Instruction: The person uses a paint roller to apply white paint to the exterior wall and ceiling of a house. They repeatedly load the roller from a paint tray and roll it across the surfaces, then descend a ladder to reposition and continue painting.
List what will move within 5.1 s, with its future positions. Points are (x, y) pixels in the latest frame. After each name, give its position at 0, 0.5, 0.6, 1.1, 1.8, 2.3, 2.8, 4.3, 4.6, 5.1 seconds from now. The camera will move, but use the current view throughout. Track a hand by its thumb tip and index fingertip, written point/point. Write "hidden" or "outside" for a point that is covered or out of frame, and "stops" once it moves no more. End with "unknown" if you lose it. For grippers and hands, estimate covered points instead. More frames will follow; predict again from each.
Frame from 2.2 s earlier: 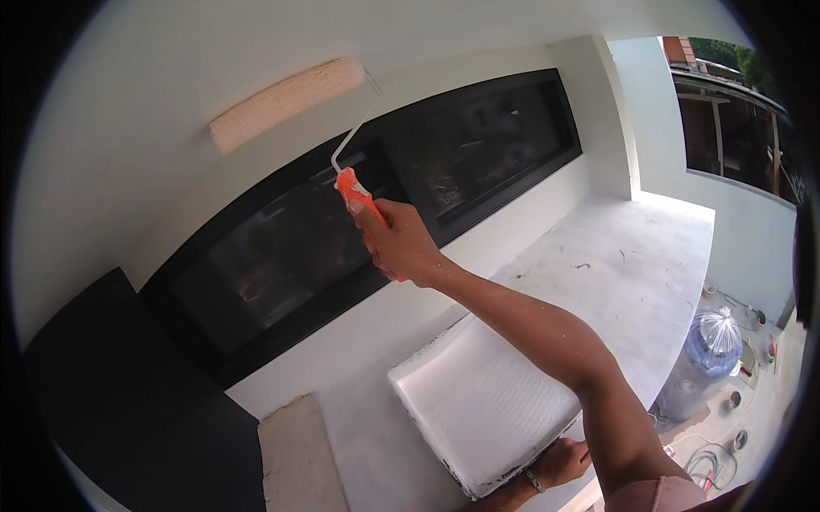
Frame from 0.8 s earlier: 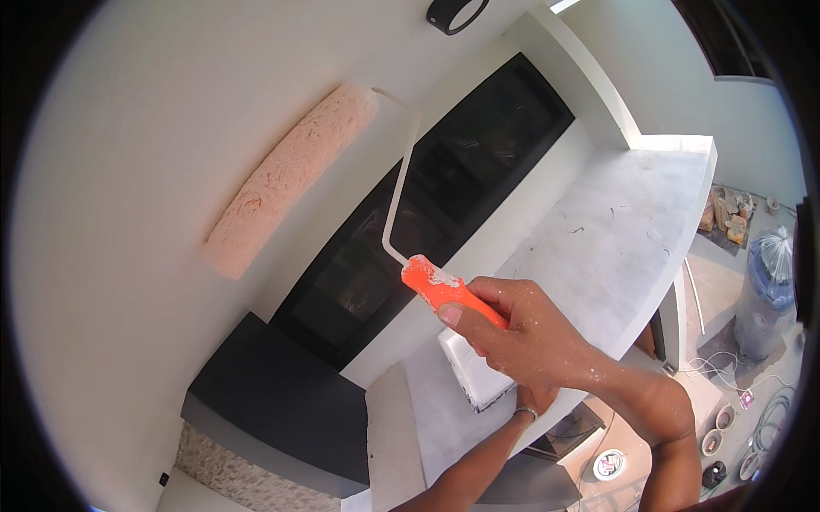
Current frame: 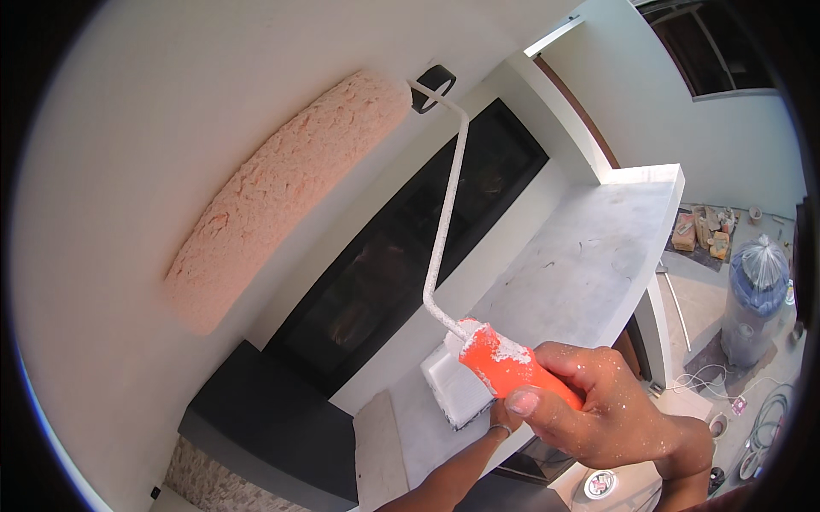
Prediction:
paint roller with orange handle: (282, 189) (256, 146) (253, 144) (250, 116) (300, 141) (422, 104) (421, 80) (429, 18) (353, 45) (387, 21)
left hand: (535, 394)/(529, 389) (526, 397)/(519, 395) (524, 396)/(518, 395) (523, 394)/(516, 393) (522, 406)/(519, 388) (523, 404)/(519, 385) (513, 407)/(518, 397) (526, 406)/(517, 389) stops
right hand: (505, 399)/(507, 394) (581, 464)/(577, 433) (595, 472)/(589, 437) (606, 482)/(594, 436) (558, 429)/(565, 392) (545, 468)/(480, 455) (478, 390)/(423, 411) (462, 358)/(416, 389) (427, 399)/(393, 423) (452, 374)/(411, 399)

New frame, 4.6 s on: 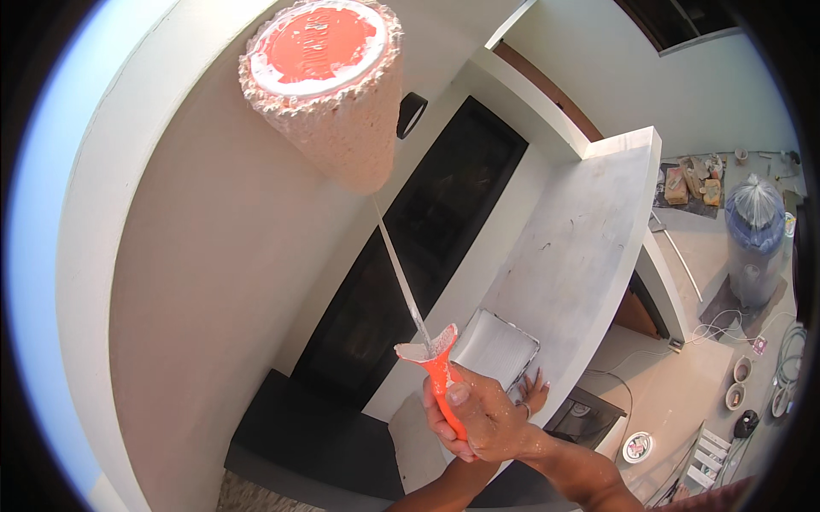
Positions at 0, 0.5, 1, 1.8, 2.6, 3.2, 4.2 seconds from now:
paint roller with orange handle: (336, 102) (360, 77) (259, 206) (304, 140) (214, 346) (267, 157) (312, 356)
right hand: (450, 379)/(427, 406) (466, 355)/(438, 384) (428, 423)/(405, 436) (440, 410)/(418, 429) (404, 472)/(389, 458) (436, 418)/(422, 433) (454, 444)/(464, 421)

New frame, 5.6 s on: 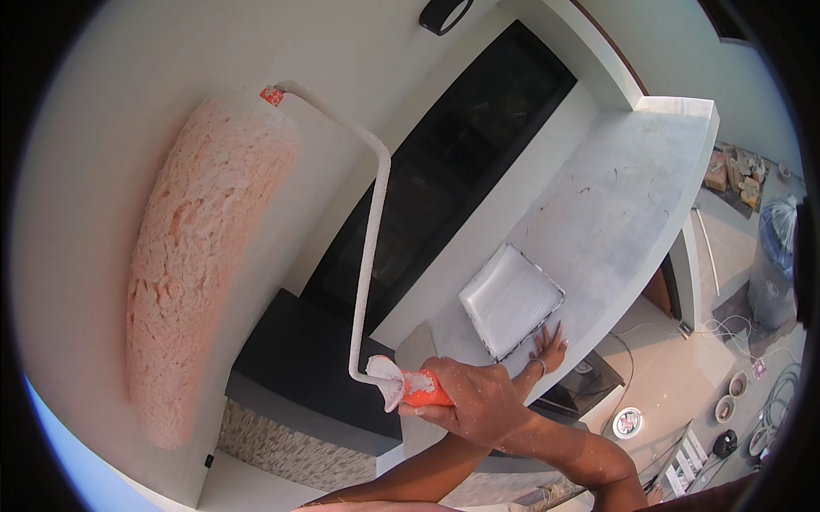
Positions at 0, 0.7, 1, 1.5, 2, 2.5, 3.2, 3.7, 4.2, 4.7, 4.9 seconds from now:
paint roller with orange handle: (199, 250) (281, 218) (227, 172) (237, 148) (305, 134) (343, 127) (345, 108) (343, 126) (357, 122) (331, 103) (325, 94)
right hand: (405, 417)/(427, 369) (441, 390)/(466, 342) (462, 390)/(486, 329) (453, 331)/(476, 283) (453, 259)/(474, 241) (440, 216)/(463, 210) (440, 208)/(458, 197) (440, 203)/(458, 198) (441, 197)/(457, 189) (446, 205)/(460, 191) (450, 207)/(465, 187)

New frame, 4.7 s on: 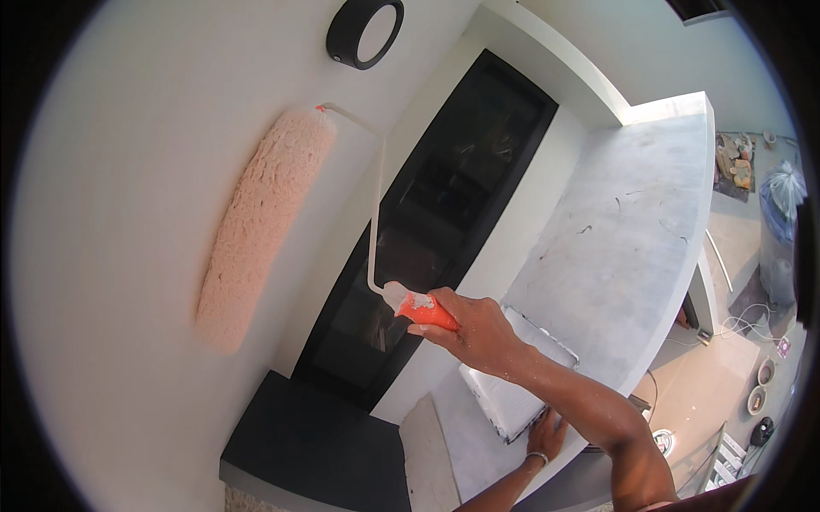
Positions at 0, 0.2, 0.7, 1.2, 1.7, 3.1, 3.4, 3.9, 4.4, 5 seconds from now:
paint roller with orange handle: (259, 224) (244, 219) (247, 219) (303, 221) (331, 221) (346, 220) (347, 220) (348, 219) (344, 219) (337, 216)
right hand: (412, 335)/(431, 308) (415, 342)/(434, 308) (410, 334)/(428, 302) (403, 298)/(426, 283) (398, 276)/(418, 268) (388, 255)/(403, 256) (388, 253)/(402, 253) (389, 252)/(403, 251) (393, 255)/(410, 257) (407, 263)/(426, 269)

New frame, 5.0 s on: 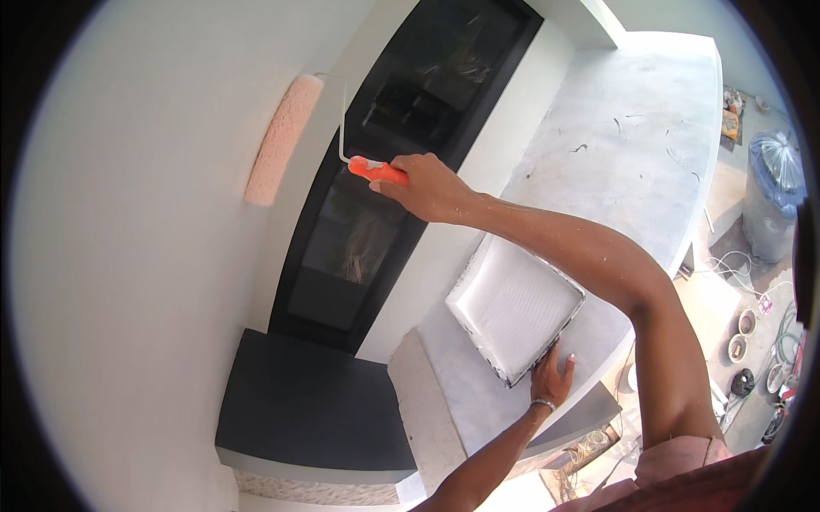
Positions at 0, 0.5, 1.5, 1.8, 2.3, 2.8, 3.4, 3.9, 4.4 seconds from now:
paint roller with orange handle: (282, 137) (255, 121) (236, 109) (263, 112) (512, 184) (498, 229) (486, 286) (501, 295) (513, 295)
left hand: (571, 355)/(556, 335) (568, 355)/(552, 332) (566, 353)/(551, 332) (569, 354)/(552, 332) (573, 352)/(555, 330) (574, 354)/(566, 340) (584, 357)/(582, 352) stops
right hand: (376, 184)/(401, 190) (419, 199)/(453, 205) (450, 212)/(477, 208) (441, 201)/(470, 194) (605, 288)/(616, 282) (567, 309)/(577, 301) (541, 330)/(554, 325) (554, 338)/(573, 326) (571, 277)/(593, 278)

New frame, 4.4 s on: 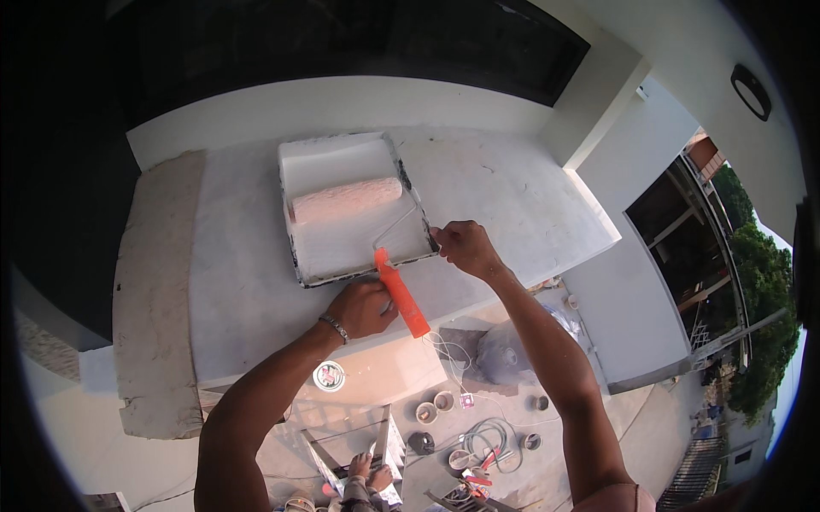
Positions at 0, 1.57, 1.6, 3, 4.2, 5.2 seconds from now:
left hand: (391, 308)/(390, 302) (389, 328)/(380, 329) (391, 328)/(381, 329) (410, 330)/(405, 327) (407, 322)/(400, 320) (394, 313)/(385, 314)
right hand: (433, 231)/(443, 249) (469, 240)/(478, 233) (469, 240)/(478, 232) (480, 235)/(487, 231) (487, 235)/(487, 227) (476, 237)/(482, 225)

